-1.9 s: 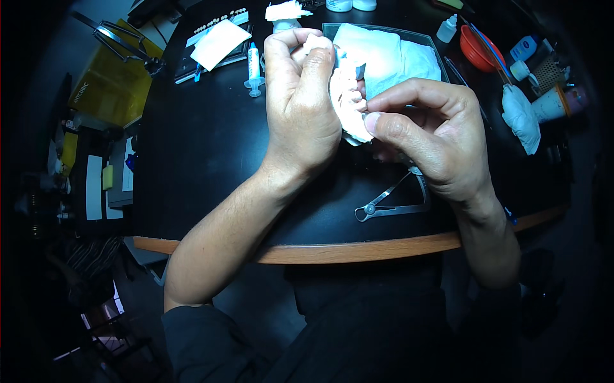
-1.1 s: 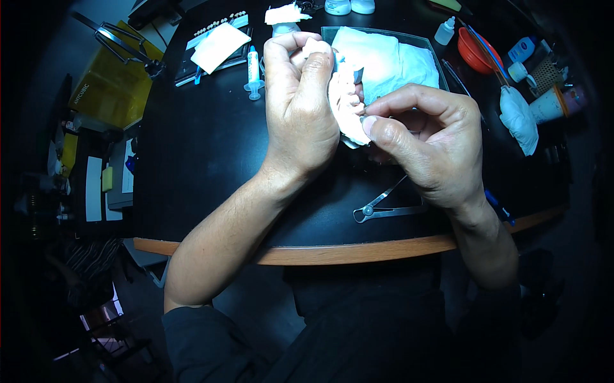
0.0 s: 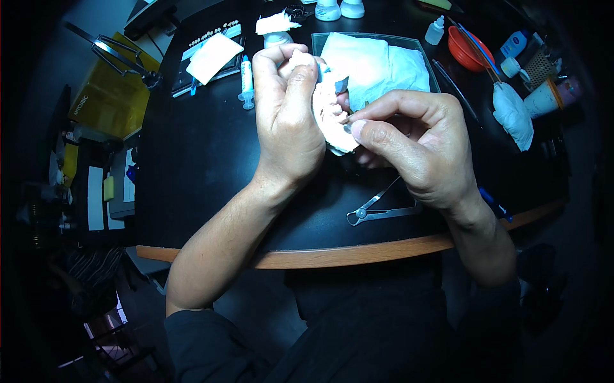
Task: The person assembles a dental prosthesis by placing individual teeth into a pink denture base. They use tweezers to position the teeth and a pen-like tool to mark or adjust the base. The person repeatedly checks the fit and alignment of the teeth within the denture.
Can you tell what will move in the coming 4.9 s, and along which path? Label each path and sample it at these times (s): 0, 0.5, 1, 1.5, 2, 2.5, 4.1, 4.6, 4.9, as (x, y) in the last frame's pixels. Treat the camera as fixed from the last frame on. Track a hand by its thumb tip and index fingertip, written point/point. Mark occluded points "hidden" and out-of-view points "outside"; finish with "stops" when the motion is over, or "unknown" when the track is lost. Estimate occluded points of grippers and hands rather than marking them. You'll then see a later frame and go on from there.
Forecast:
brass articulator with dental casts: (347, 138) (357, 126) (368, 136) (369, 136) (361, 130) (360, 127) (363, 131) stops
black pen: (447, 79) (447, 79) (452, 84) (497, 54) (422, 185) (426, 192) (437, 191) (451, 117) (457, 113)
right hand: (357, 126)/(349, 125) (354, 141)/(352, 135) (463, 94)/(469, 86) (469, 61)/(473, 58) (380, 160)/(394, 140) (371, 158)/(388, 148) (376, 164)/(399, 149) (398, 88)/(402, 86) (403, 84)/(401, 82)

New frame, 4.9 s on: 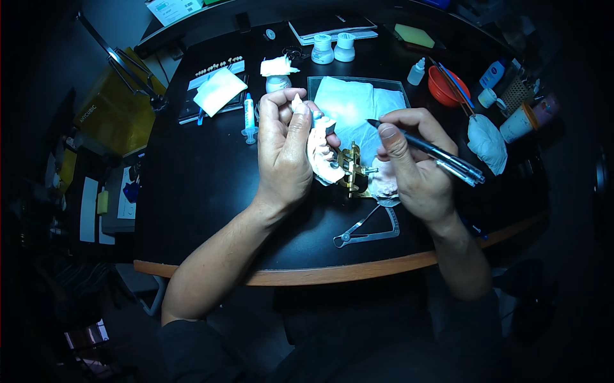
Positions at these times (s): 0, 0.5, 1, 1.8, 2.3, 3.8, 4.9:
black pen: (427, 149) (417, 157) (452, 162) (420, 175) (423, 174) (443, 158) (448, 146)
small plaster dental model with blue base: (316, 115) (316, 112) (316, 115) (302, 110) (308, 114) (292, 127) hidden
left hand: (302, 105)/(304, 94) (306, 108)/(305, 94) (302, 105)/(304, 94) (289, 98)/(295, 89) (297, 103)/(298, 93) (295, 120)/(287, 116) (288, 138)/(288, 138)
right hand: (381, 130)/(380, 127) (369, 165)/(383, 139) (401, 189)/(417, 147) (386, 202)/(409, 164) (386, 179)/(409, 152) (399, 177)/(418, 146) (399, 162)/(423, 136)

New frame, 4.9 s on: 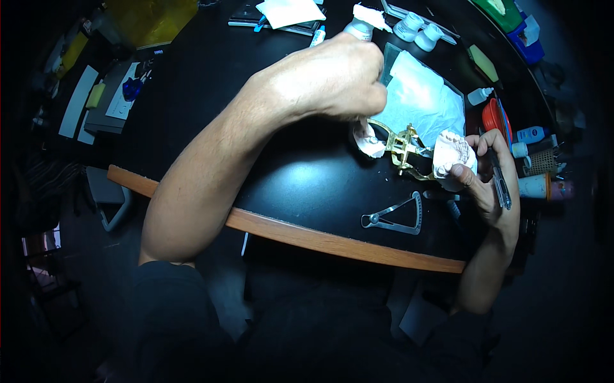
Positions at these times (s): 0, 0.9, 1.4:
brass articulator with dental casts: (403, 149) (443, 135) (458, 134)
black pen: (498, 174) (500, 227) (504, 252)
left hand: (357, 87)/(350, 87) (387, 125)/(403, 93) (402, 116)/(423, 82)
right hand: (452, 165)/(479, 153) (448, 200)/(503, 199) (447, 203)/(499, 232)

